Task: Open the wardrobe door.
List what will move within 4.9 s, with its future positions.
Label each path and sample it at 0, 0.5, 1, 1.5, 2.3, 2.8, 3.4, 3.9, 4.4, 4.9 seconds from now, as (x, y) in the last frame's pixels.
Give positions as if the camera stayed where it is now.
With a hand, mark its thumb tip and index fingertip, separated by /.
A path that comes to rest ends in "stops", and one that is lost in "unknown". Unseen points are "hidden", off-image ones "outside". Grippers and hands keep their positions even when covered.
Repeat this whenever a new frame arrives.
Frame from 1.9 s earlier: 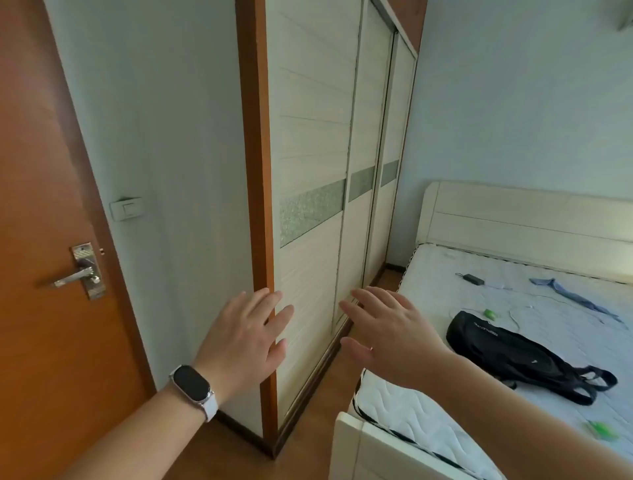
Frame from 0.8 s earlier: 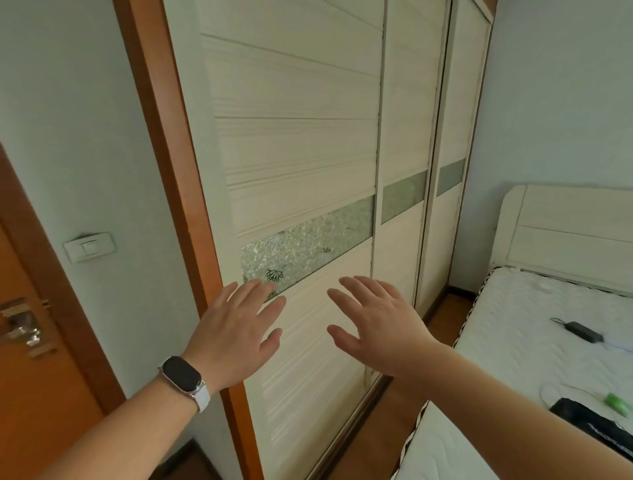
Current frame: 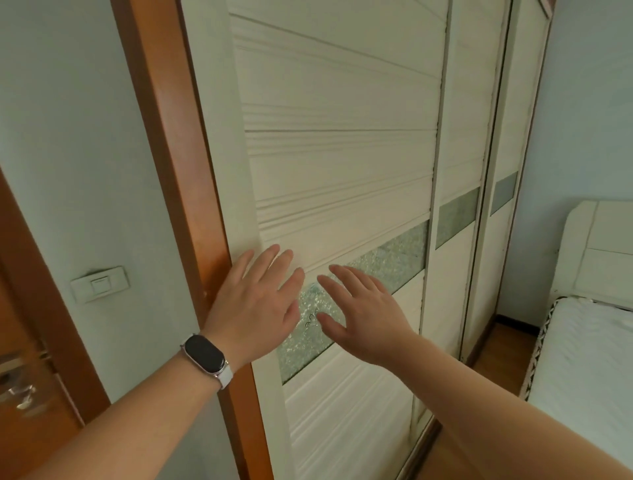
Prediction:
cream sliding wardrobe door: (360, 238) (361, 239) (361, 239) (383, 229) (415, 216) (427, 211) (434, 209) (440, 205) (450, 201) (456, 198)
left hand: (291, 299)/(291, 273) (283, 283)/(276, 261) (291, 276)/(277, 257) (321, 260)/(312, 244) (372, 236)/(368, 224) (389, 227)/(385, 216) (397, 224)/(393, 217) (411, 218)/(408, 210) (426, 210)/(422, 204) (434, 206)/(430, 201)
right hand: (319, 313)/(323, 278) (285, 276)/(296, 238) (291, 269)/(301, 231) (329, 248)/(336, 217) (377, 227)/(382, 203) (392, 219)/(398, 197) (398, 217)/(406, 194) (414, 210)/(417, 192) (427, 204)/(430, 187) (436, 201)/(438, 186)

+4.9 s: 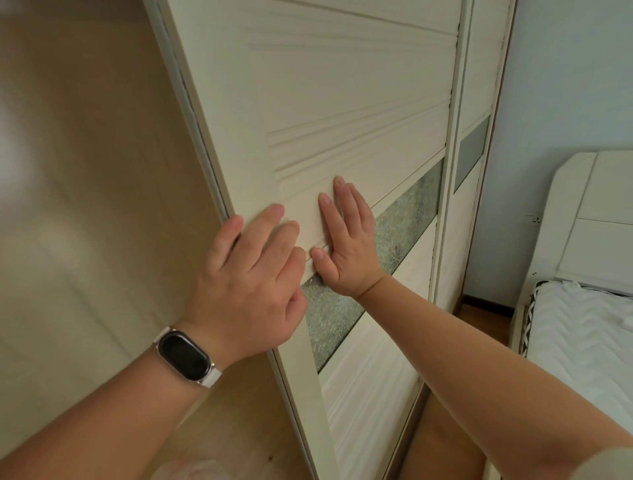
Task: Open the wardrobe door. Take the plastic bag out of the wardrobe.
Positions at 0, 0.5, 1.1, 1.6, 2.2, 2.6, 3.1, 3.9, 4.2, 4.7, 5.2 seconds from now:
cream sliding wardrobe door: (386, 190) (380, 196) (387, 423) (387, 423) (387, 423) (387, 423) (387, 423) (387, 423) (387, 423) hidden hidden
white plastic bag with red print: (190, 472) (190, 472) (190, 472) (190, 472) (190, 472) (190, 472) outside outside outside outside outside
left hand: (289, 269)/(282, 250) (274, 335)/(291, 296) outside/(121, 473) outside outside outside outside outside outside outside outside
right hand: (310, 235)/(321, 188) (314, 267)/(321, 224) outside/(159, 438) outside outside outside outside outside outside outside outside

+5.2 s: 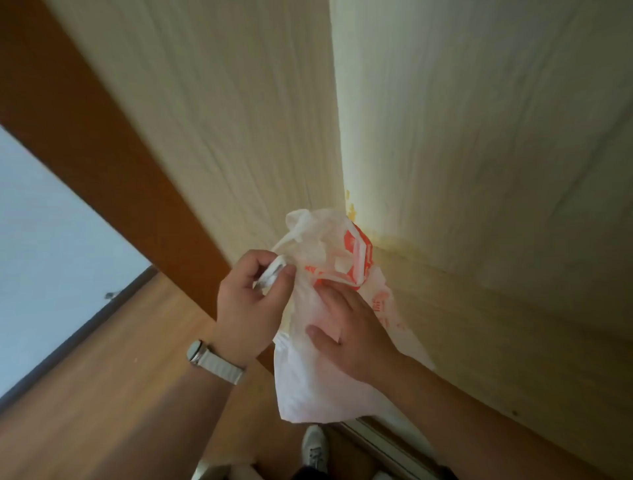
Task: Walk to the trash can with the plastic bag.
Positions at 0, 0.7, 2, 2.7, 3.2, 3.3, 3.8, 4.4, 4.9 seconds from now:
white plastic bag with red print: (321, 312) outside outside outside outside outside outside hidden hidden
left hand: (292, 265)/(286, 267) outside outside outside outside outside unknown
right hand: (306, 323)/(315, 280) (71, 451)/(84, 398) outside outside outside outside outside unknown

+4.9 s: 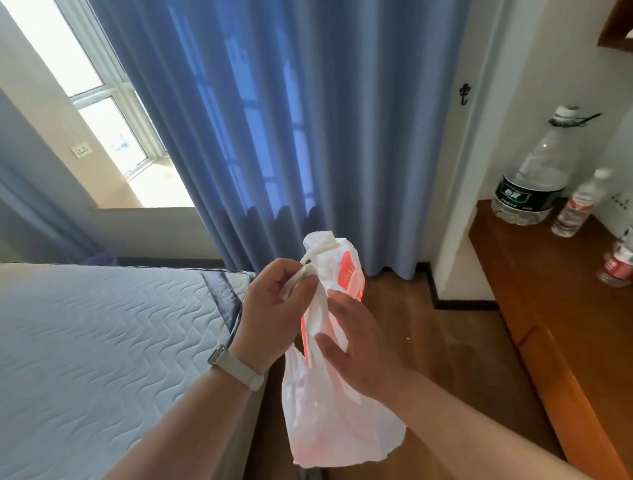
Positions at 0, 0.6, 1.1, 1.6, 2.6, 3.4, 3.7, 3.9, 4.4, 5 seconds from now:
white plastic bag with red print: (322, 364) (264, 207) (262, 170) (259, 141) (171, 135) (127, 141) (123, 136) (117, 136) (69, 142) (46, 154)
left hand: (314, 271)/(310, 281) (270, 167)/(268, 171) (257, 139)/(256, 145) (238, 114)/(236, 121) (151, 119)/(152, 121) (103, 133)/(104, 132) (100, 126)/(101, 127) (94, 126)/(96, 127) (49, 130)/(51, 135) (27, 145)/(28, 147)
right hand: (314, 329)/(316, 295) (274, 206)/(279, 190) (264, 174)/(266, 165) (248, 154)/(243, 143) (166, 154)/(158, 150) (119, 152)/(108, 155) (114, 147)/(104, 148) (110, 148)/(101, 148) (71, 154)/(65, 154) (49, 163)/(44, 163)

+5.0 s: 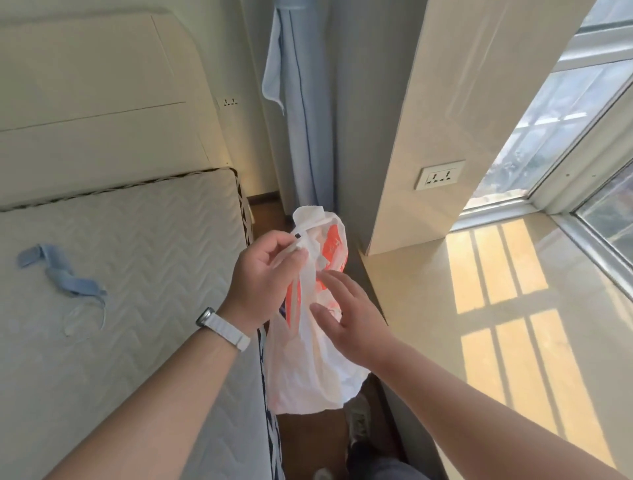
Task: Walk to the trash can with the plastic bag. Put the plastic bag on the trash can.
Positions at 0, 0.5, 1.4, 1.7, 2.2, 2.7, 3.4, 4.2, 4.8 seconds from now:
white plastic bag with red print: (307, 327) (313, 256) (298, 238) (294, 255) (290, 284) (292, 292) (293, 302) (291, 310) (287, 304)
left hand: (303, 248)/(303, 252) (309, 211)/(310, 213) (289, 224)/(290, 224) (286, 244)/(288, 244) (278, 275)/(278, 277) (292, 276)/(285, 265) (300, 279)/(298, 282) (305, 285)/(306, 280) (282, 285)/(278, 287)
right hand: (312, 303)/(313, 273) (304, 249)/(303, 237) (291, 239)/(293, 231) (291, 260)/(291, 251) (305, 284)/(308, 271) (307, 294)/(308, 286) (311, 289)/(311, 275) (310, 291)/(309, 282) (299, 315)/(294, 308)

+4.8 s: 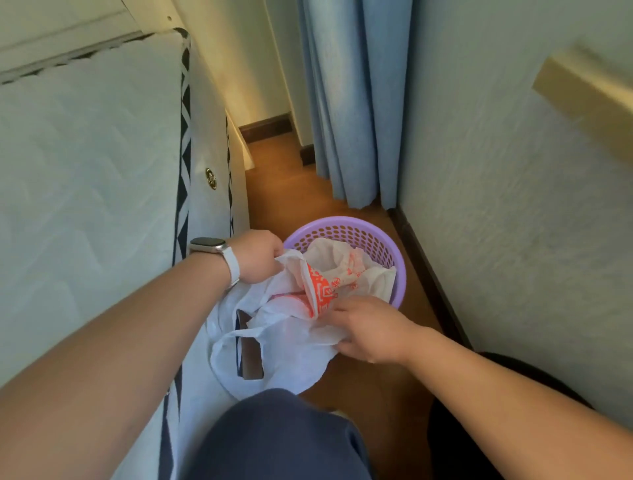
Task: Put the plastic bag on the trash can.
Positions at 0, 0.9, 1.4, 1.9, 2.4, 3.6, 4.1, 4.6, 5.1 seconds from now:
white plastic bag with red print: (297, 312) (340, 299) (329, 295) (333, 289) (340, 295) (337, 284) (350, 268) (356, 261) (347, 250)
left hand: (281, 262)/(273, 267) (320, 251)/(323, 262) (323, 240)/(335, 247) (306, 223)/(315, 227) (297, 226)/(305, 233) (285, 232)/(296, 238) (265, 241)/(273, 240) (337, 246)/(341, 236) (321, 236)/(319, 208)
right hand: (328, 341)/(314, 322) (371, 273)/(358, 263) (336, 288)/(326, 274) (366, 295)/(361, 282) (388, 281)/(389, 283) (346, 261)/(345, 251) (397, 248)/(403, 248) (392, 233)/(400, 241) (404, 219)/(408, 229)

